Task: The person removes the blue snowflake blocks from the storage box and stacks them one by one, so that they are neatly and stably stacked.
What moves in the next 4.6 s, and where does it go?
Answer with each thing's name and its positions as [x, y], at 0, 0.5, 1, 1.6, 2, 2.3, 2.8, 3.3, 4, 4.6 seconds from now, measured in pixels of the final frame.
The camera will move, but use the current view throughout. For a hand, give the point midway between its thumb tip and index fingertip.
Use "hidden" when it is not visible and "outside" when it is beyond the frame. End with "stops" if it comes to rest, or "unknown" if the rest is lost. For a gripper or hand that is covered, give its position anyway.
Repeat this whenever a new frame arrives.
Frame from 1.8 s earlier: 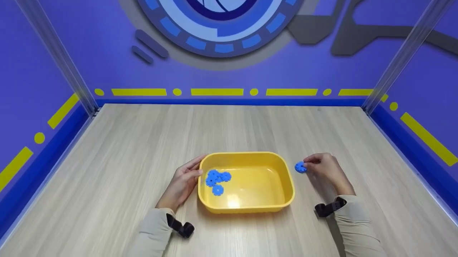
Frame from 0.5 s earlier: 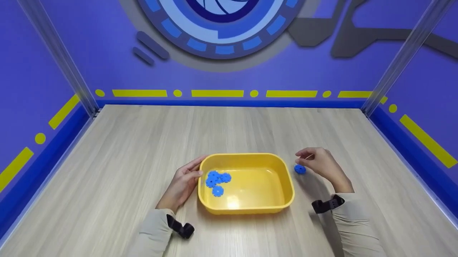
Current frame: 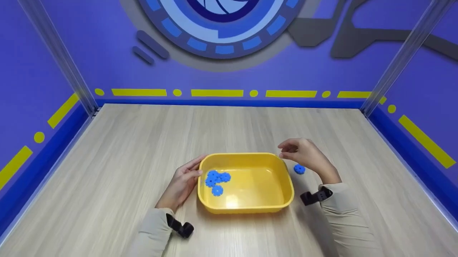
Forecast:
blue snowflake block: [225, 177] [225, 177] [225, 177] [225, 177] [225, 178] [228, 181] [232, 183] [237, 179] [253, 168] [270, 163]
right hand: [282, 155] [256, 159] [233, 173] [227, 180] [229, 183] [231, 184] [235, 184] [239, 179] [256, 169] [274, 163]

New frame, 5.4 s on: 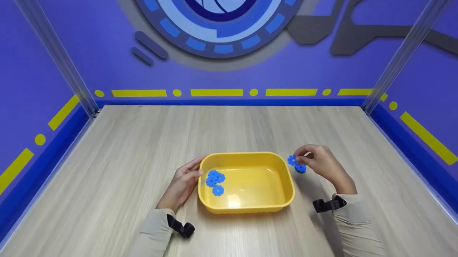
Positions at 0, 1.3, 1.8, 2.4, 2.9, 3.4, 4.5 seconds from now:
blue snowflake block: [293, 160] [300, 166] stops
right hand: [297, 161] [306, 166] [306, 166] [307, 163] [298, 155] [273, 155] [222, 176]

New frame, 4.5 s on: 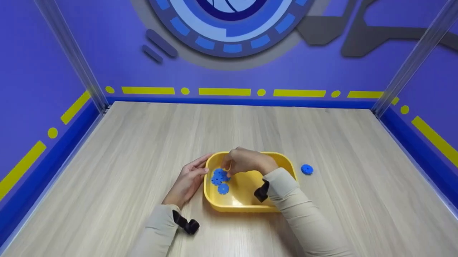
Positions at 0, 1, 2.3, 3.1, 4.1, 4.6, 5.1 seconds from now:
blue snowflake block: [217, 180] [218, 180] [237, 168] [266, 157] [298, 158] [304, 163] [307, 166]
right hand: [228, 175] [220, 180] [237, 166] [269, 155] [302, 158] [310, 162] [313, 165]

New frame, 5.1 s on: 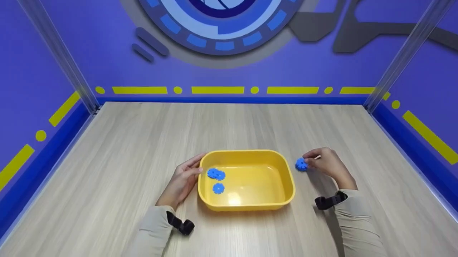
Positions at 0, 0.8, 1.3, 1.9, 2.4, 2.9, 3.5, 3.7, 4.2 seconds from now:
right hand: [308, 162] [308, 164] [307, 159] [288, 155] [263, 160] [240, 166] [221, 175] [217, 175] [217, 178]

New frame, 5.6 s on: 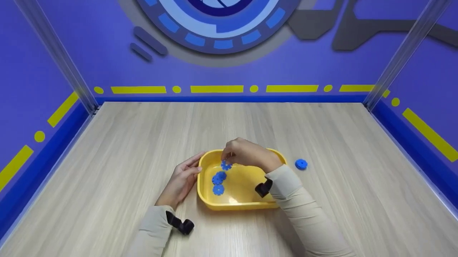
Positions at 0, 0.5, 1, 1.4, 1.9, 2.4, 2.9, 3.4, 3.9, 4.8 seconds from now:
blue snowflake block: [226, 165] [242, 157] [261, 153] [279, 149] [295, 154] [301, 160] stops
right hand: [226, 164] [242, 156] [263, 152] [283, 149] [299, 153] [305, 158] [307, 159] [307, 161] [305, 157] [277, 154]

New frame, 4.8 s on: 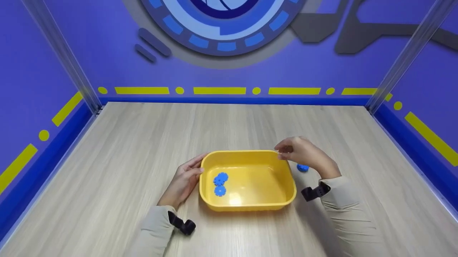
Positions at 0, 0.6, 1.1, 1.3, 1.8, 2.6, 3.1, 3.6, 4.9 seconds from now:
blue snowflake block: [219, 181] [219, 181] [219, 181] [219, 181] [219, 181] [223, 177] [235, 172] [248, 164] [286, 153]
right hand: [279, 156] [249, 163] [228, 175] [224, 178] [223, 182] [226, 177] [235, 169] [250, 163] [291, 152]

